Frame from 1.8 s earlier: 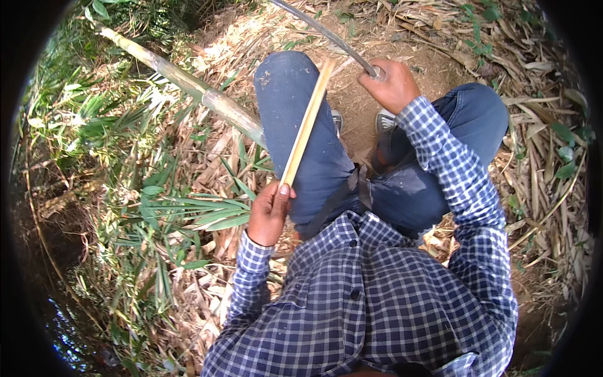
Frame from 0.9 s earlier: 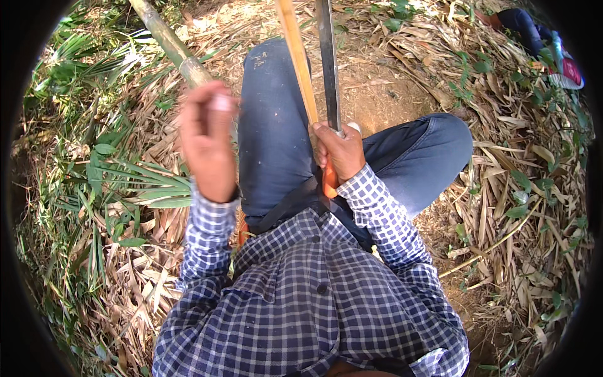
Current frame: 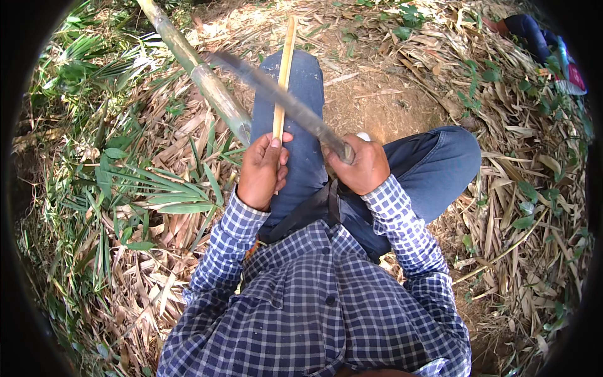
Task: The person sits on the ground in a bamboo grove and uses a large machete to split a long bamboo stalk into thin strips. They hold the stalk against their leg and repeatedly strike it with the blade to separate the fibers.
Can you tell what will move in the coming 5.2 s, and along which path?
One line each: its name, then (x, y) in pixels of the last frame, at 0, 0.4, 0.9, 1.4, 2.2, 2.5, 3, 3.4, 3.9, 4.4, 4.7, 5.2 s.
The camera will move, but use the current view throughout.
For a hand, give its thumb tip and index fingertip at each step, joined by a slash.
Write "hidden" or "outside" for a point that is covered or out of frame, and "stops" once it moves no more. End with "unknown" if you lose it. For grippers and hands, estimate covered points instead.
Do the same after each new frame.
machete with orange handle: (297, 110) (292, 135) (310, 93) (343, 63) (295, 100) (299, 92) (297, 102) (294, 109) (283, 155) (316, 72) (279, 161) (294, 110)
thin bamboo strip: (284, 83) (289, 99) (284, 114) (278, 111) (274, 110) (273, 120) (272, 123) (271, 121) (274, 124) (273, 125) (283, 110) (281, 115)
left hand: (278, 138)/(288, 146) (270, 160)/(281, 170) (261, 178)/(270, 191) (260, 176)/(272, 184) (257, 178)/(271, 173) (255, 190)/(271, 186) (254, 192)/(270, 193) (254, 189)/(271, 189) (261, 190)/(277, 190) (261, 193)/(278, 193) (269, 175)/(287, 181) (266, 179)/(284, 186)
right hand: (331, 153)/(341, 146) (336, 156)/(342, 144) (352, 122)/(357, 113) (365, 109)/(369, 105) (335, 126)/(341, 120) (337, 120)/(343, 112) (340, 121)/(343, 113) (335, 135)/(340, 123) (328, 156)/(331, 146) (348, 102)/(353, 99) (325, 170)/(329, 158) (336, 138)/(341, 129)

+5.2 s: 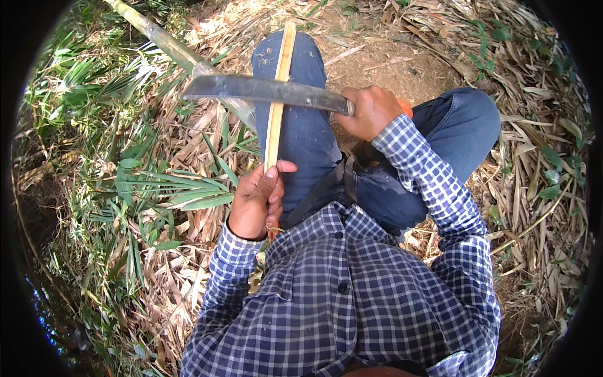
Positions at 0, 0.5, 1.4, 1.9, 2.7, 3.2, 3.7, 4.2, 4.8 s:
machete with orange handle: (294, 93) (290, 119) (294, 74) (291, 111) (270, 152) (271, 161) (268, 154) (270, 124) (284, 94)
thin bamboo strip: (278, 101) (279, 104) (274, 111) (269, 121) (269, 101) (275, 104) (281, 99) (282, 98) (289, 110)
left hand: (272, 167)/(292, 171) (271, 176)/(292, 177) (269, 185)/(287, 186) (272, 174)/(284, 154) (265, 169)/(275, 182) (271, 177)/(293, 177) (276, 171)/(296, 174) (278, 171)/(297, 172) (282, 182)/(300, 185)
right hand: (342, 115)/(346, 105) (336, 122)/(342, 111) (335, 96)/(340, 90) (339, 134)/(344, 123) (320, 159)/(330, 149) (320, 161)/(330, 149) (314, 162)/(324, 148) (319, 140)/(330, 129) (327, 123)/(334, 112)

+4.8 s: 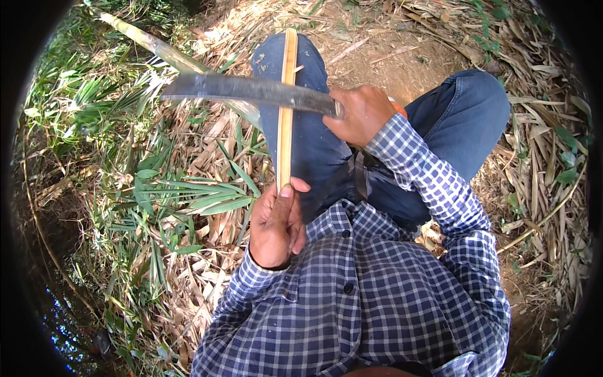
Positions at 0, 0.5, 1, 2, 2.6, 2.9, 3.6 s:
machete with orange handle: (283, 95) (276, 154) (272, 118) (280, 94) (274, 179) (277, 163) (276, 156)
thin bamboo strip: (285, 111) (279, 109) (276, 115) (279, 117) (274, 121) (274, 120) (268, 123)
left hand: (284, 182)/(304, 184) (277, 183)/(297, 185) (275, 190)/(293, 191) (275, 197)/(295, 198) (264, 195)/(290, 203) (264, 194)/(284, 206) (262, 201)/(281, 215)
right hand: (329, 119)/(335, 108) (323, 152)/(330, 139) (319, 135)/(329, 122) (326, 122)/(332, 110) (328, 182)/(334, 165) (330, 166)/(336, 149) (326, 157)/(330, 139)

